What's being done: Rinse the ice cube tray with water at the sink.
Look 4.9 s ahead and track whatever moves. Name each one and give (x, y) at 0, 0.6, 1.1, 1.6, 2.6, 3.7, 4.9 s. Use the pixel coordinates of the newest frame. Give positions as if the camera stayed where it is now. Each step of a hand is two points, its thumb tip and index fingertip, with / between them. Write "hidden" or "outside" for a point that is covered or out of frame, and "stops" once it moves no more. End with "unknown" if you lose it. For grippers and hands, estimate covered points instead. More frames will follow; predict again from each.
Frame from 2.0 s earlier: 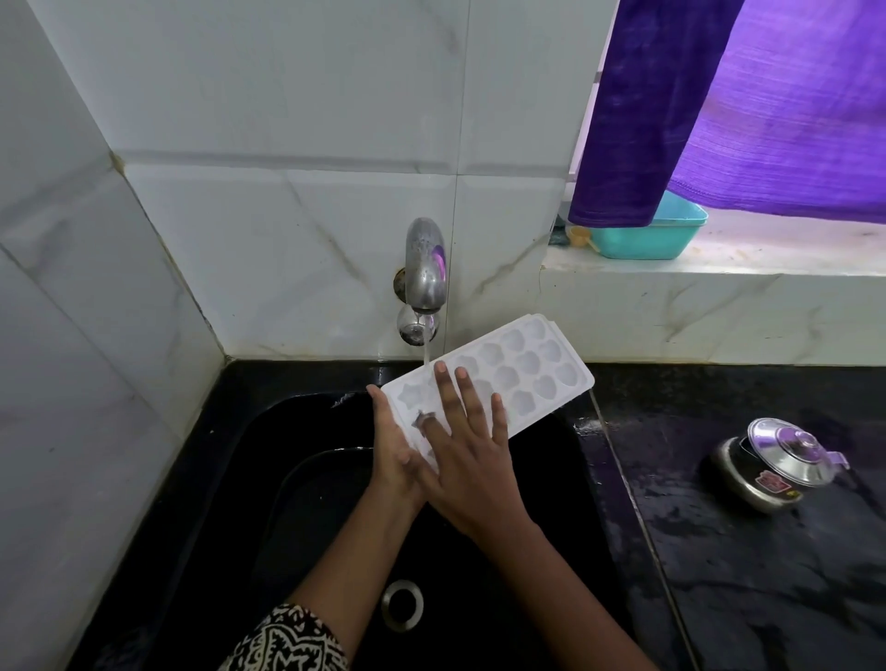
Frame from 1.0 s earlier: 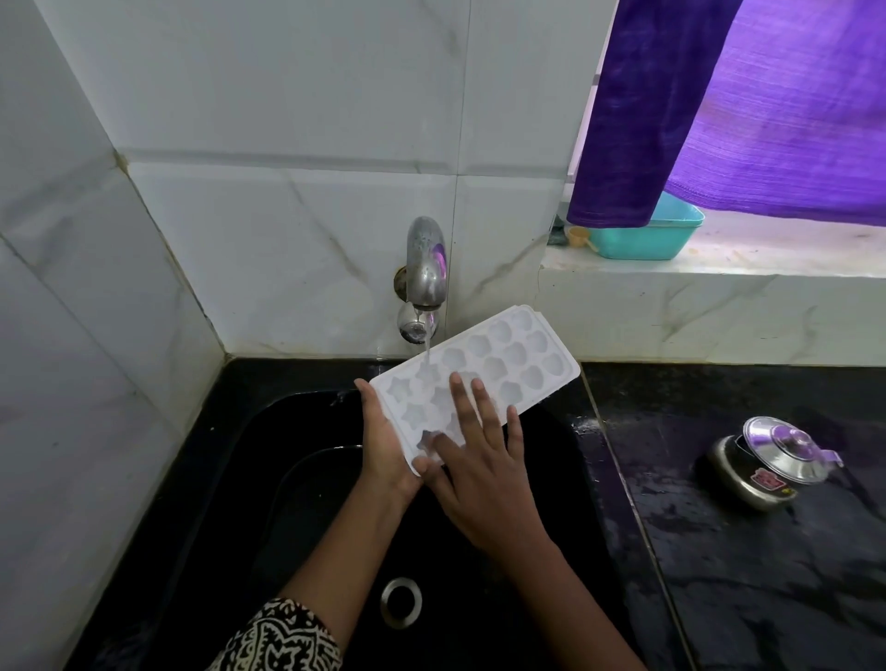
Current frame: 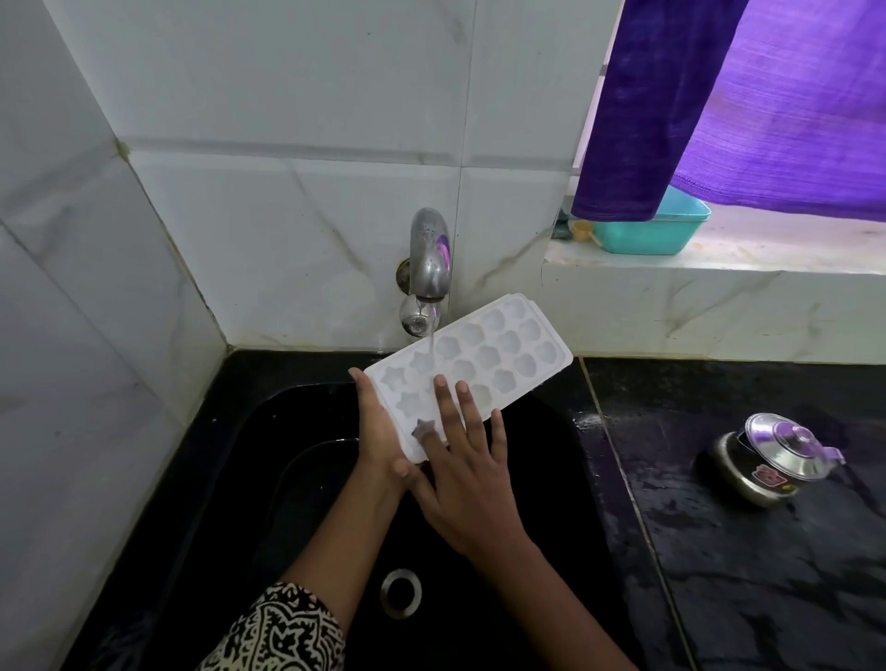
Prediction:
white ice cube tray: (468, 374) (465, 384) (467, 382) (462, 379) (447, 420) (424, 474) (434, 479)
left hand: (356, 367)/(432, 363) (358, 372)/(434, 373) (361, 377)/(436, 375) (359, 375)/(431, 372) (340, 405)/(412, 411) (322, 448)/(394, 448) (352, 487)/(394, 500)
right hand: (404, 451)/(422, 433) (407, 455)/(422, 440) (410, 457)/(423, 442) (415, 451)/(426, 436) (370, 497)/(374, 451) (431, 444)/(451, 402) (478, 436)/(477, 427)

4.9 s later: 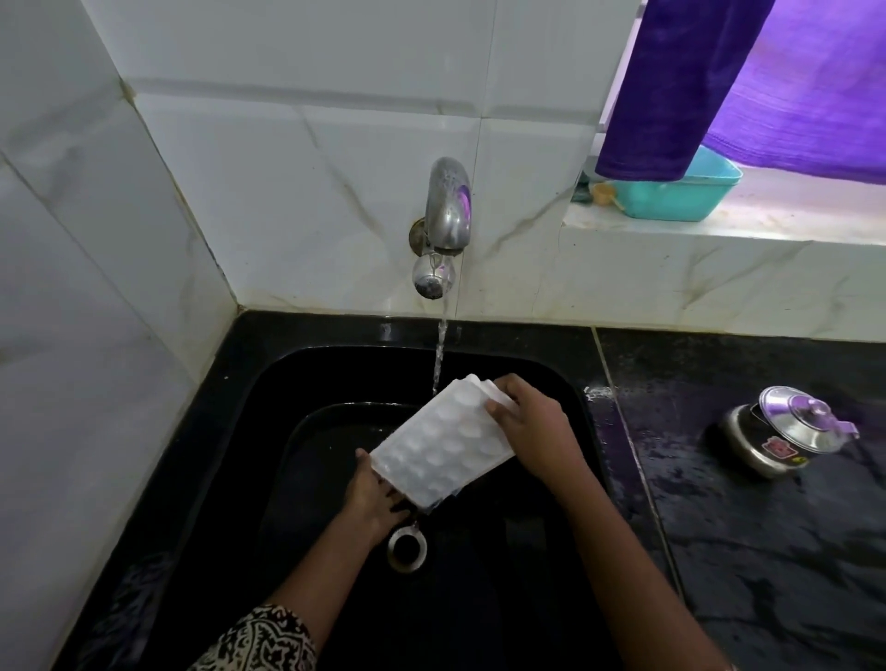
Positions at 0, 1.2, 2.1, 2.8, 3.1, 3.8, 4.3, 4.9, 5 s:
white ice cube tray: (443, 441) (491, 421) (358, 415) (484, 378) (413, 377) (466, 441) (461, 398) (414, 417) (455, 426)
left hand: (362, 447)/(403, 461) (401, 419)/(403, 404) (265, 432)/(261, 416) (389, 406)/(397, 397) (314, 384)/(317, 374) (375, 426)/(412, 450) (382, 394)/(377, 364) (328, 441)/(325, 422) (368, 452)/(367, 429)
right hand: (489, 400)/(488, 391) (576, 446)/(587, 410) (447, 418)/(444, 406) (574, 378)/(574, 363) (499, 388)/(500, 376) (553, 430)/(545, 417) (547, 429)/(560, 400) (499, 410)/(502, 380) (544, 419)/(543, 386)

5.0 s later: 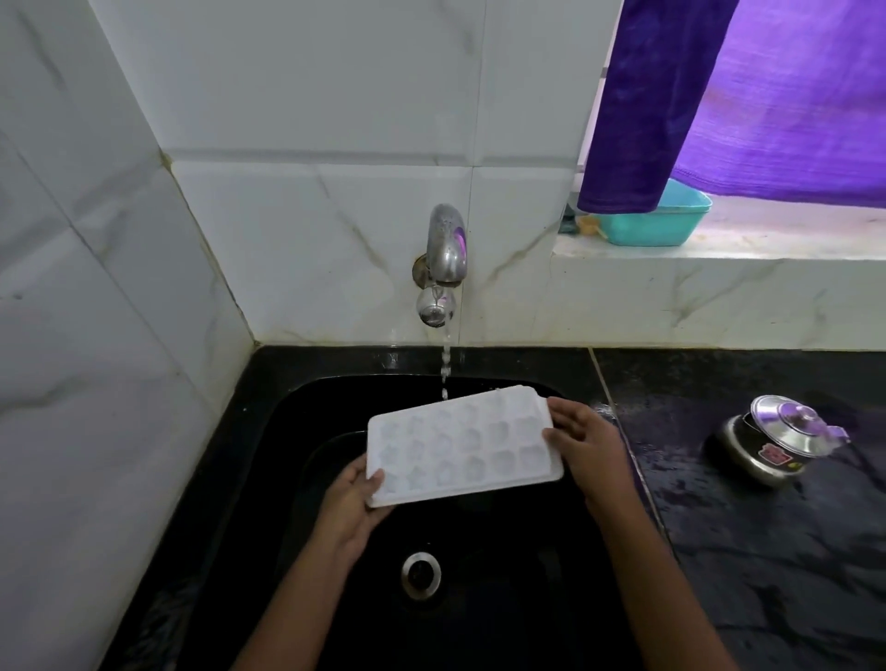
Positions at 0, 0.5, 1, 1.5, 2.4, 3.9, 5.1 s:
white ice cube tray: (464, 445) (378, 425) (350, 455) (440, 452) (432, 588) (543, 598) (885, 637)
left hand: (382, 475)/(379, 453) (300, 450)/(288, 428) (267, 484)/(255, 458) (320, 454)/(340, 424) (367, 551)/(343, 510) (361, 548)/(387, 523) outside/(728, 571)
right hand: (547, 434)/(545, 403) (445, 299)/(451, 322) (464, 327)/(441, 361) (543, 442)/(523, 437) (503, 573)/(530, 562) (782, 612)/(727, 603) outside

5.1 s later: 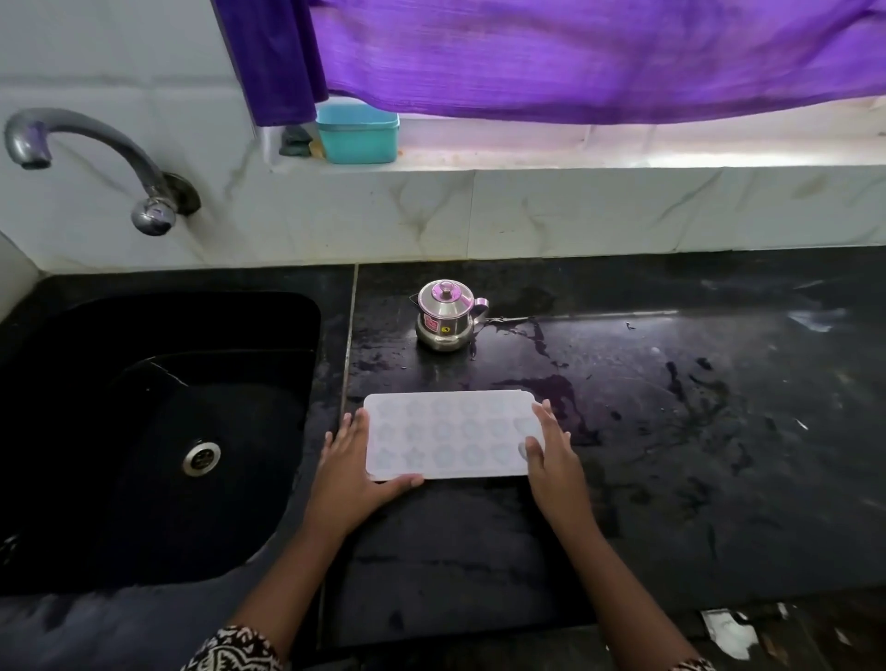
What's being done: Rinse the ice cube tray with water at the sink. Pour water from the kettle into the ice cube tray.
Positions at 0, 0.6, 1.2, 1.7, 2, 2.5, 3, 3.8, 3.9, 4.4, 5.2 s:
small steel kettle: (446, 314) (446, 314) (446, 313) (446, 311) (462, 299) (464, 342) (448, 370) (433, 375) (432, 375) stops
right hand: (530, 438)/(532, 405) (527, 357)/(526, 338) (472, 301)/(477, 307) (466, 297)/(482, 305) (487, 277)/(502, 288) (491, 310)/(505, 321) (468, 340)/(481, 349) (444, 341)/(458, 348) (443, 342)/(456, 350) (432, 341)/(445, 346) (424, 336)/(437, 344)

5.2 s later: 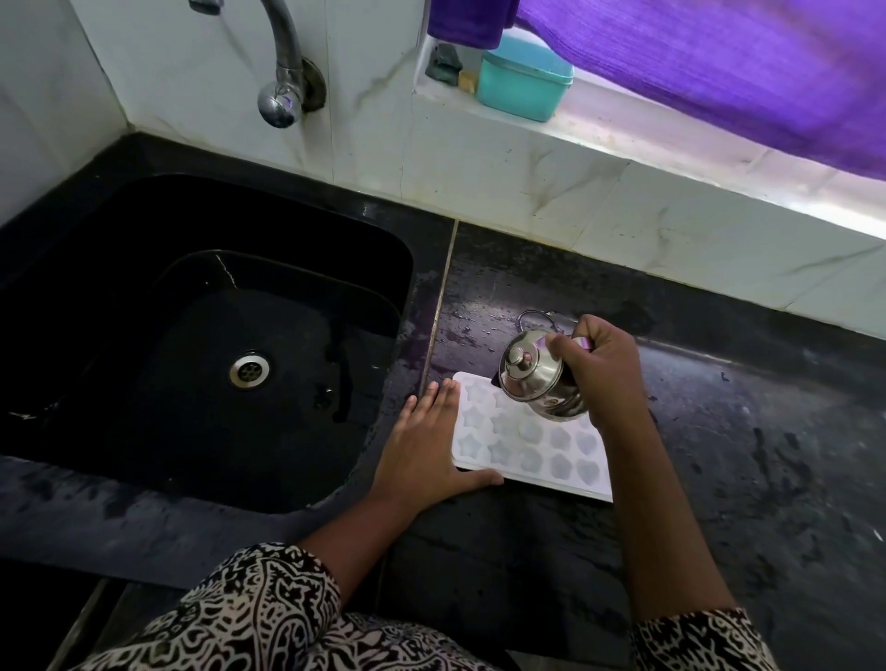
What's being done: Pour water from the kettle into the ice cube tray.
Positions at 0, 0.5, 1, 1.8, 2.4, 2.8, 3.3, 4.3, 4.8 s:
small steel kettle: (543, 374) (537, 368) (535, 365) (537, 363) (544, 366) (583, 380) (591, 382) (599, 374) (623, 392)
right hand: (553, 336)/(572, 351) (543, 328)/(565, 345) (537, 323)/(557, 339) (536, 323)/(560, 340) (550, 325)/(574, 342) (614, 347)/(632, 363) (619, 345)/(642, 365) (629, 340)/(650, 360) (655, 360)/(676, 379)

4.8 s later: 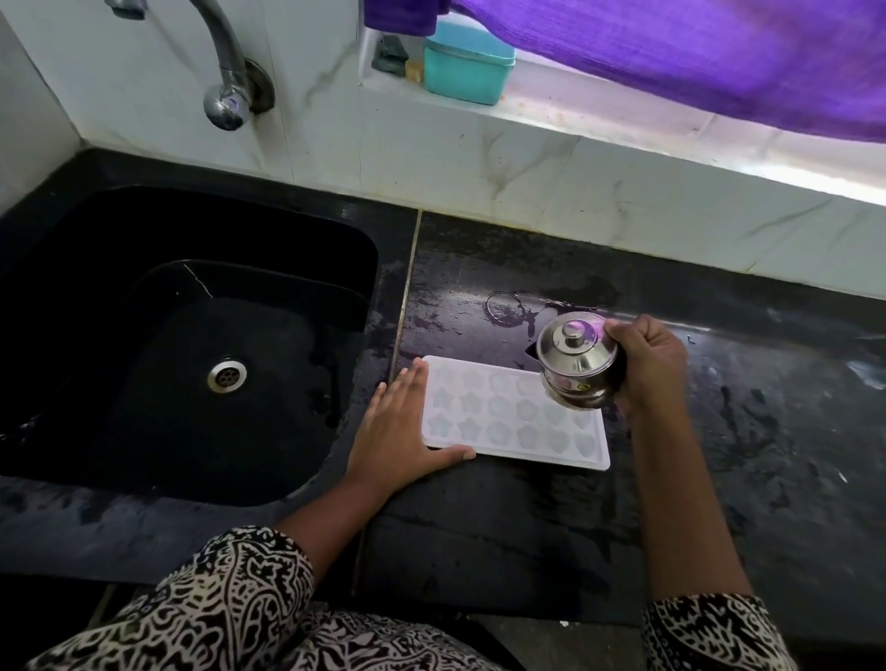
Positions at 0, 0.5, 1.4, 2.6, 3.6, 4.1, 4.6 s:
small steel kettle: (579, 358) (582, 357) (587, 349) (591, 352) (615, 359) (622, 357) (624, 352)
right hand: (607, 324)/(625, 340) (604, 318)/(624, 333) (608, 308)/(632, 326) (613, 310)/(636, 330) (633, 319)/(660, 335) (640, 315)/(672, 333) (641, 311)/(674, 329)

